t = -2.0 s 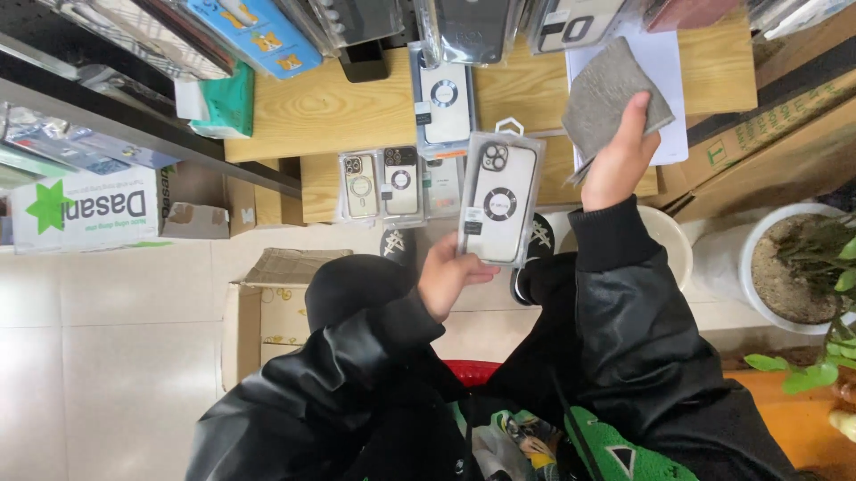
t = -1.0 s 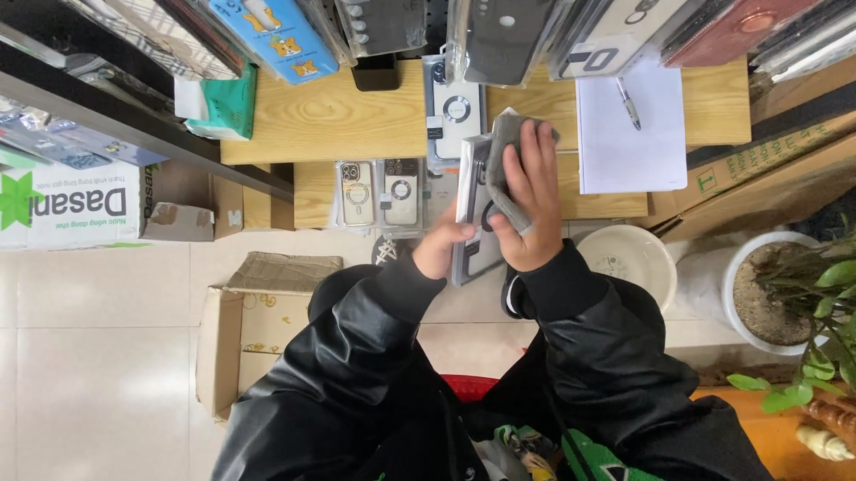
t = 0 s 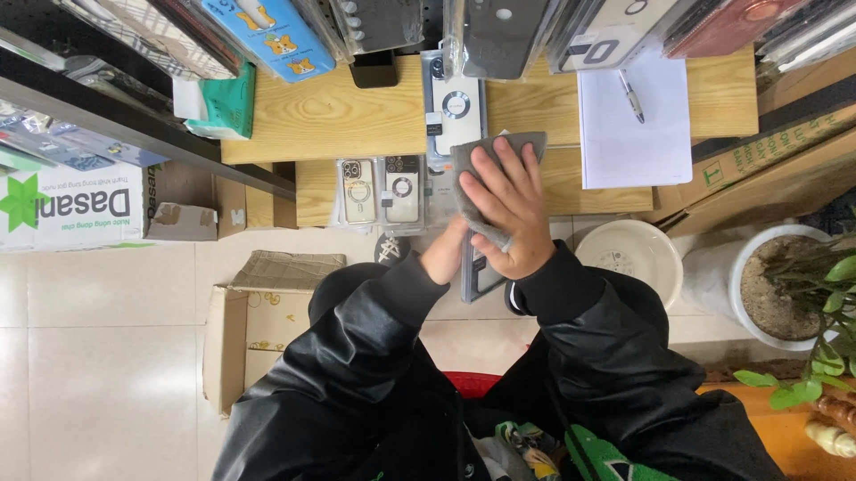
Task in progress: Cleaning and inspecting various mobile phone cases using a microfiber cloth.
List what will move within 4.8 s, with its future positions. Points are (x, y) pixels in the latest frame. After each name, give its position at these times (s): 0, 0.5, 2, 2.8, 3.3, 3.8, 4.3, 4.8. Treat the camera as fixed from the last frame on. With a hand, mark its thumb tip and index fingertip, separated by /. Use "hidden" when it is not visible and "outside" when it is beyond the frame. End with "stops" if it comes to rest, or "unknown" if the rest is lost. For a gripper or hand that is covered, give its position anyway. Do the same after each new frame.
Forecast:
packaged clear phone case with black trim: (479, 230) (468, 215) (479, 241) (426, 191) (395, 178) (464, 213) (472, 236) (439, 205)
gray microfiber cloth: (495, 180) (474, 199) (503, 186) (439, 241) (427, 260) (502, 193) (496, 180) (468, 208)
left hand: (468, 204)/(500, 192) (439, 191)/(474, 174) (473, 210)/(491, 168) (364, 157)/(428, 134) (332, 146)/(394, 117) (424, 173)/(463, 154) (442, 200)/(473, 161) (392, 178)/(445, 142)
right hand: (475, 241)/(463, 176) (448, 266)/(438, 199) (481, 244)/(490, 169) (420, 308)/(396, 251) (440, 324)/(402, 275) (492, 255)/(472, 189) (475, 213)/(483, 153) (448, 237)/(455, 181)

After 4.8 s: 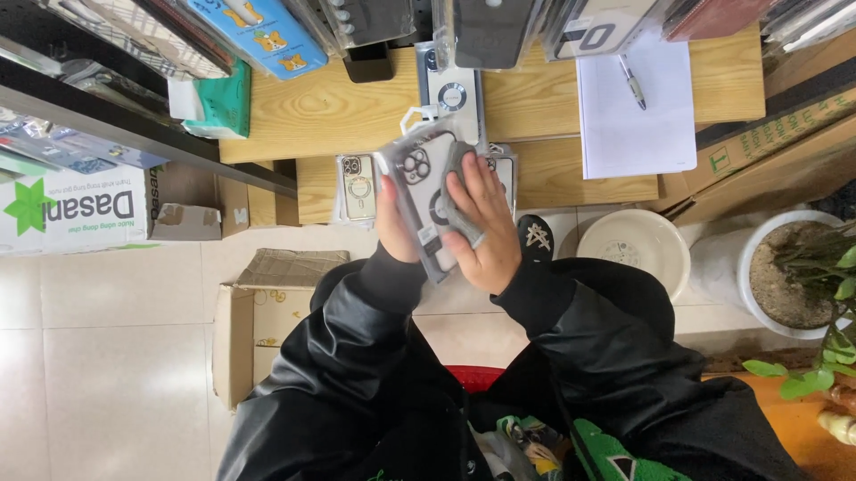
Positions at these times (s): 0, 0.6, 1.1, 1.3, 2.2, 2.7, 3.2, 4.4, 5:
packaged clear phone case with black trim: (435, 200) (378, 166) (469, 225) (460, 222) (374, 165) (403, 176) (399, 175) (392, 181) (401, 189)
gray microfiber cloth: (464, 203) (468, 222) (476, 186) (453, 213) (473, 240) (448, 220) (444, 217) (483, 231) (496, 201)
left hand: (386, 174)/(439, 136) (323, 152)/(374, 110) (424, 154)/(465, 139) (416, 152)/(463, 138) (300, 153)/(353, 133) (343, 160)/(378, 151) (334, 167)/(368, 157) (322, 214)/(318, 148) (340, 228)/(321, 149)
right hand: (445, 233)/(449, 176) (488, 196)/(486, 182) (456, 244)/(443, 176) (430, 274)/(409, 216) (485, 256)/(439, 215) (440, 269)/(430, 215) (439, 257)/(434, 206) (507, 218)/(497, 203) (526, 181)/(512, 170)

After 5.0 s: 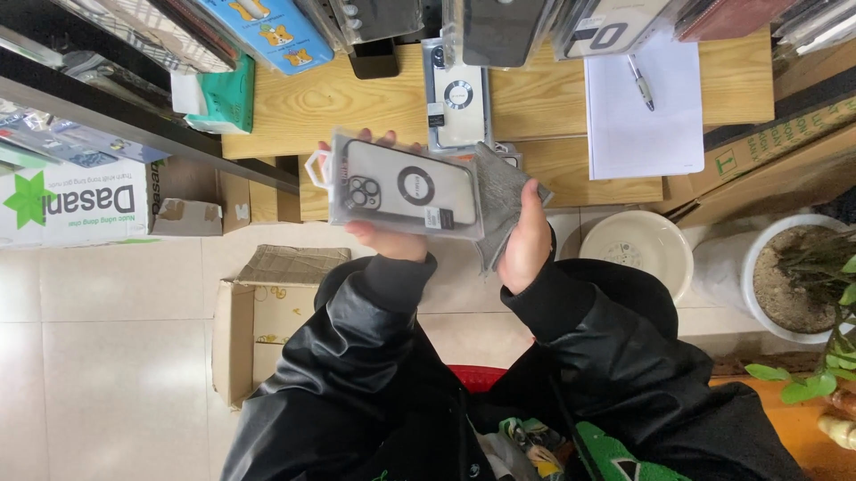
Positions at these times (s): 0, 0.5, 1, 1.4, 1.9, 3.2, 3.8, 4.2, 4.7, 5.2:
packaged clear phone case with black trim: (407, 187) (399, 184) (407, 164) (402, 169) (438, 225) (457, 223) (477, 232) (481, 232) (469, 227) (465, 226)
gray microfiber cloth: (502, 200) (482, 220) (495, 203) (484, 203) (467, 225) (483, 212) (539, 166) (537, 157) (489, 173) (478, 191)
left hand: (344, 227)/(326, 145) (358, 224)/(313, 158) (334, 160)/(373, 108) (347, 131)/(374, 120) (409, 149)/(435, 153) (420, 157)/(445, 166) (446, 162)/(471, 150) (435, 163)/(487, 160) (437, 170)/(486, 155) (427, 157)/(474, 136)
right hand: (532, 180)/(517, 169) (520, 200)/(493, 180) (523, 184)/(509, 166) (505, 258)/(482, 215) (480, 290)/(451, 245) (502, 262)/(469, 215) (550, 192)/(535, 146) (553, 163)/(541, 134) (467, 213)/(479, 147) (451, 256)/(435, 193)

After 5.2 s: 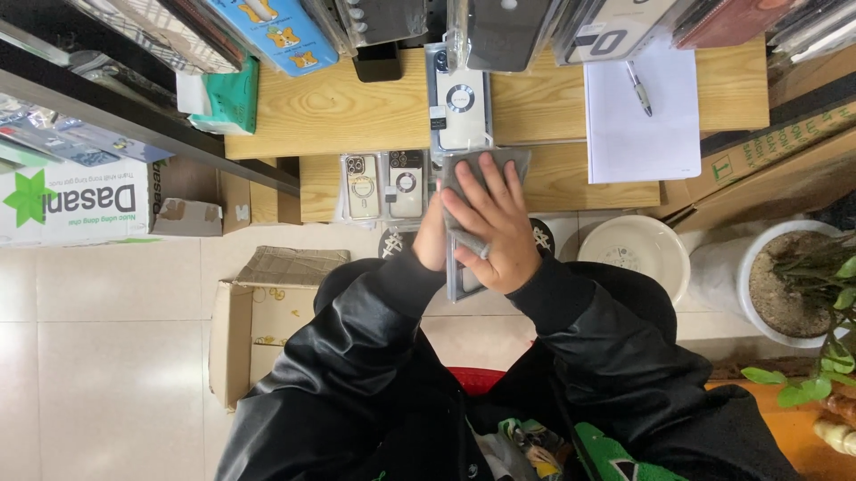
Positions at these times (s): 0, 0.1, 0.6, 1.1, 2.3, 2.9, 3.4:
packaged clear phone case with black trim: (468, 227) (466, 218) (401, 170) (479, 229) (427, 183) (394, 166) (411, 171)
gray microfiber cloth: (481, 194) (469, 207) (432, 250) (508, 176) (441, 230) (469, 235) (447, 242)
left hand: (433, 159)/(478, 139) (425, 155)/(471, 134) (341, 145)/(405, 118) (460, 173)/(500, 165) (372, 151)/(425, 126) (360, 125)/(353, 109) (397, 138)/(388, 120)
right hand: (454, 257)/(440, 194) (446, 268)/(426, 209) (429, 313)/(393, 269) (509, 232)/(490, 166) (427, 295)/(398, 245) (501, 215)/(486, 221) (449, 267)/(431, 245)

